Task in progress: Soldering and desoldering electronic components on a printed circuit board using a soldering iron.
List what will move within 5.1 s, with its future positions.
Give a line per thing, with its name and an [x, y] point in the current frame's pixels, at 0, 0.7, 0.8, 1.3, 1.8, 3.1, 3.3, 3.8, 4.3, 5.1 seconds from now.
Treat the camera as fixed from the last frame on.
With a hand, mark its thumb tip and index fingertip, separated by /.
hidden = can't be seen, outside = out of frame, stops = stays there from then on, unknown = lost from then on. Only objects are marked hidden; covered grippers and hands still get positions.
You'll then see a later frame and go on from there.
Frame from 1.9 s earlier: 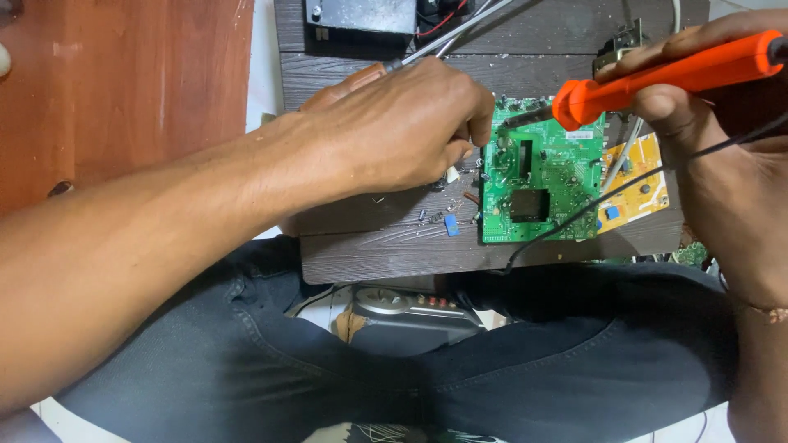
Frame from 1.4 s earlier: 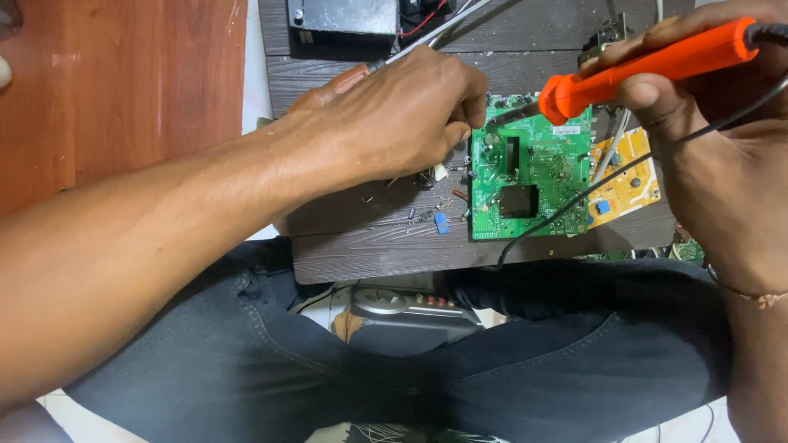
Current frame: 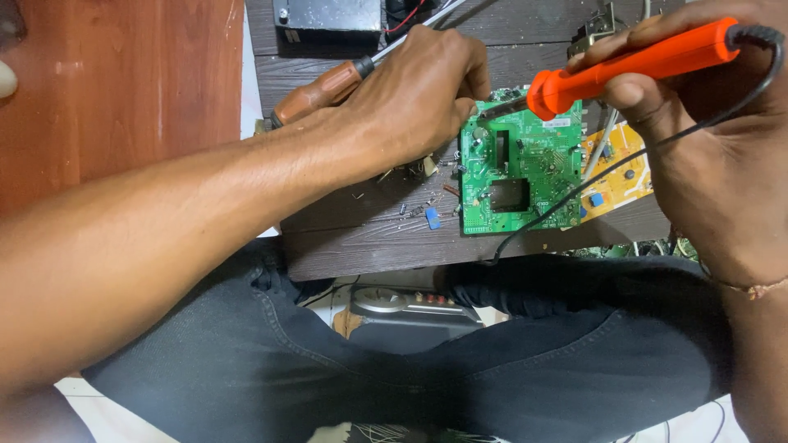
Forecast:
orange soldering iron: [605, 76] [640, 71] [645, 72] [656, 79] [656, 82] [627, 78] [623, 77] stops
left hand: [463, 102]/[477, 104] [470, 105]/[484, 101] [472, 108]/[486, 98] [467, 103]/[489, 90] [461, 100]/[488, 90] [460, 97]/[486, 94] [460, 95]/[482, 95] stops
right hand: [613, 73]/[639, 39] [662, 60]/[666, 27] [666, 69]/[673, 26] [677, 65]/[661, 44] [674, 70]/[658, 50] [636, 66]/[631, 47] [632, 69]/[641, 40] [640, 71]/[645, 37] [637, 71]/[643, 44] [630, 73]/[636, 46]

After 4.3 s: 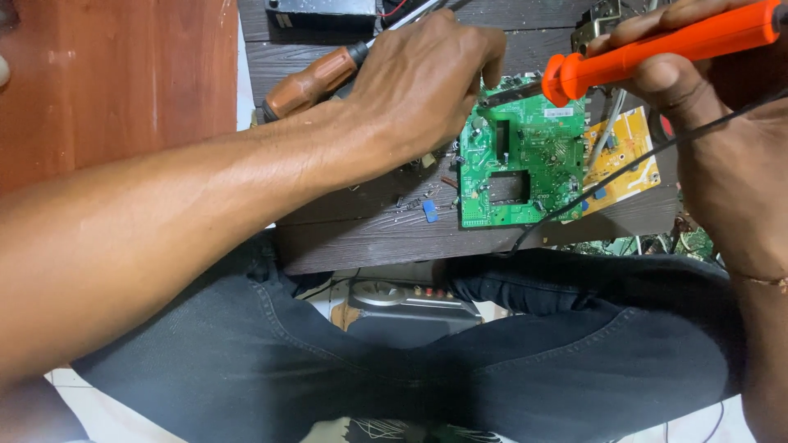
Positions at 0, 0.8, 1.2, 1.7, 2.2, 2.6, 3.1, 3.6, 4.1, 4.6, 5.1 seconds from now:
right hand: [641, 52]/[647, 23] [632, 54]/[639, 26] [646, 56]/[653, 24] [636, 54]/[642, 22] [647, 59]/[655, 19] [650, 56]/[666, 15] [637, 56]/[647, 22] [651, 55]/[667, 13] [643, 58]/[652, 20] [635, 62]/[645, 30] [641, 69]/[653, 26]

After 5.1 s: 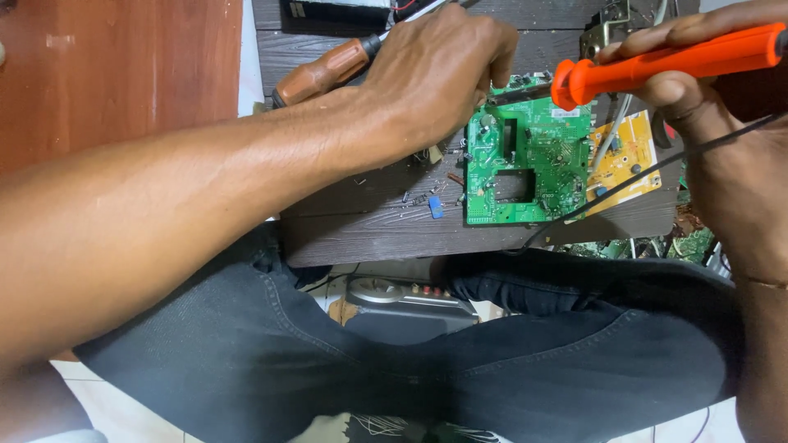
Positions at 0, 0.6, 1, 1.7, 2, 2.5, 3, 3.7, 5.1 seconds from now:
orange soldering iron: [635, 74] [640, 74] [637, 74] [637, 76] [662, 67] [671, 73] [659, 76] [640, 78] [631, 80]
left hand: [454, 82]/[488, 84] [459, 82]/[490, 83] [462, 75]/[492, 81] [457, 78]/[489, 82] [461, 77]/[490, 83] [471, 71]/[502, 53] [468, 69]/[501, 59] [463, 68]/[497, 61] [449, 67]/[485, 69]
right hand: [656, 74]/[668, 32] [664, 76]/[676, 30] [654, 76]/[670, 32] [654, 74]/[673, 33] [698, 70]/[708, 22] [702, 77]/[708, 32] [681, 76]/[689, 38] [664, 79]/[677, 36] [662, 85]/[674, 42]

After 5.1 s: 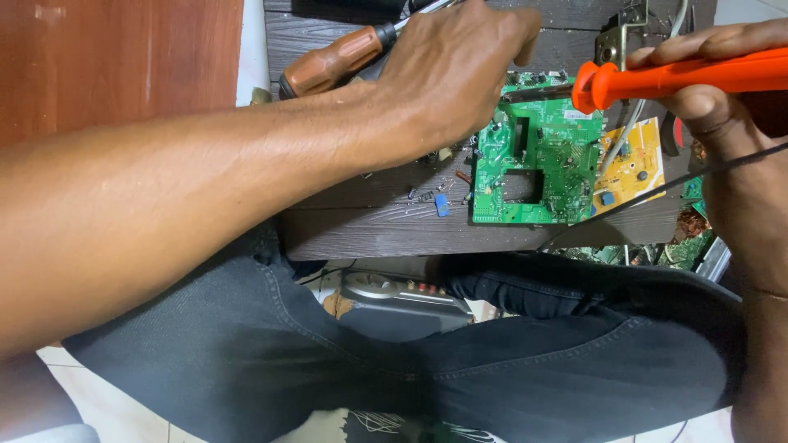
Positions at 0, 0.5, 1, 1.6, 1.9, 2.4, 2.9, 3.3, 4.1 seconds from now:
orange soldering iron: [659, 81] [655, 81] [672, 75] [701, 82] [706, 80] [712, 82] [717, 88] [715, 90] [711, 92]
left hand: [466, 60]/[503, 63] [464, 58]/[497, 65] [461, 57]/[496, 65] [462, 58]/[502, 61] [456, 59]/[499, 62] [498, 76]/[500, 67] [494, 85]/[490, 78] stops
right hand: [691, 88]/[706, 44] [686, 87]/[704, 43] [706, 82]/[721, 40] [751, 92]/[727, 45] [760, 87]/[760, 39] [758, 91]/[768, 37] [756, 99]/[774, 46] [752, 99]/[765, 45] [745, 102]/[769, 52]

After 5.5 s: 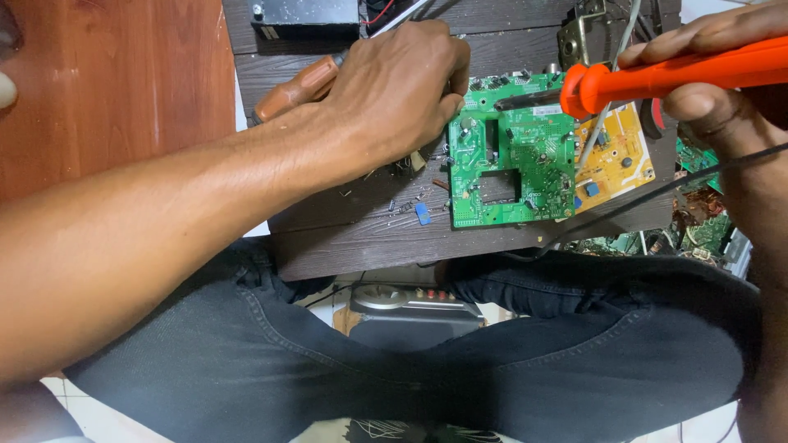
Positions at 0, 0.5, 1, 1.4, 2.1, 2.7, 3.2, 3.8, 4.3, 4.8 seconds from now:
orange soldering iron: [648, 81] [615, 81] [639, 77] [646, 81] [662, 76] [631, 82] [610, 85] [598, 90] [594, 90] [602, 89]
right hand: [680, 87]/[699, 37] [641, 88]/[653, 37] [671, 81]/[681, 34] [673, 86]/[692, 38] [680, 85]/[671, 39] [645, 96]/[669, 44] [622, 100]/[651, 46] [609, 106]/[632, 59] [610, 104]/[621, 56] [618, 99]/[635, 60]

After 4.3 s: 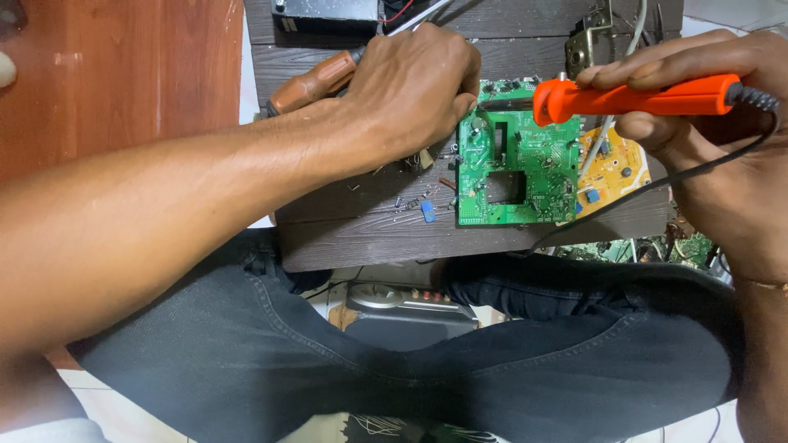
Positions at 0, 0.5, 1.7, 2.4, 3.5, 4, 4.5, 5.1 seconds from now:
right hand: [624, 114]/[637, 69] [632, 109]/[650, 74] [614, 117]/[625, 68] [631, 107]/[622, 67] [614, 108]/[640, 82] [625, 116]/[648, 71] [641, 107]/[659, 66] [637, 113]/[654, 69]

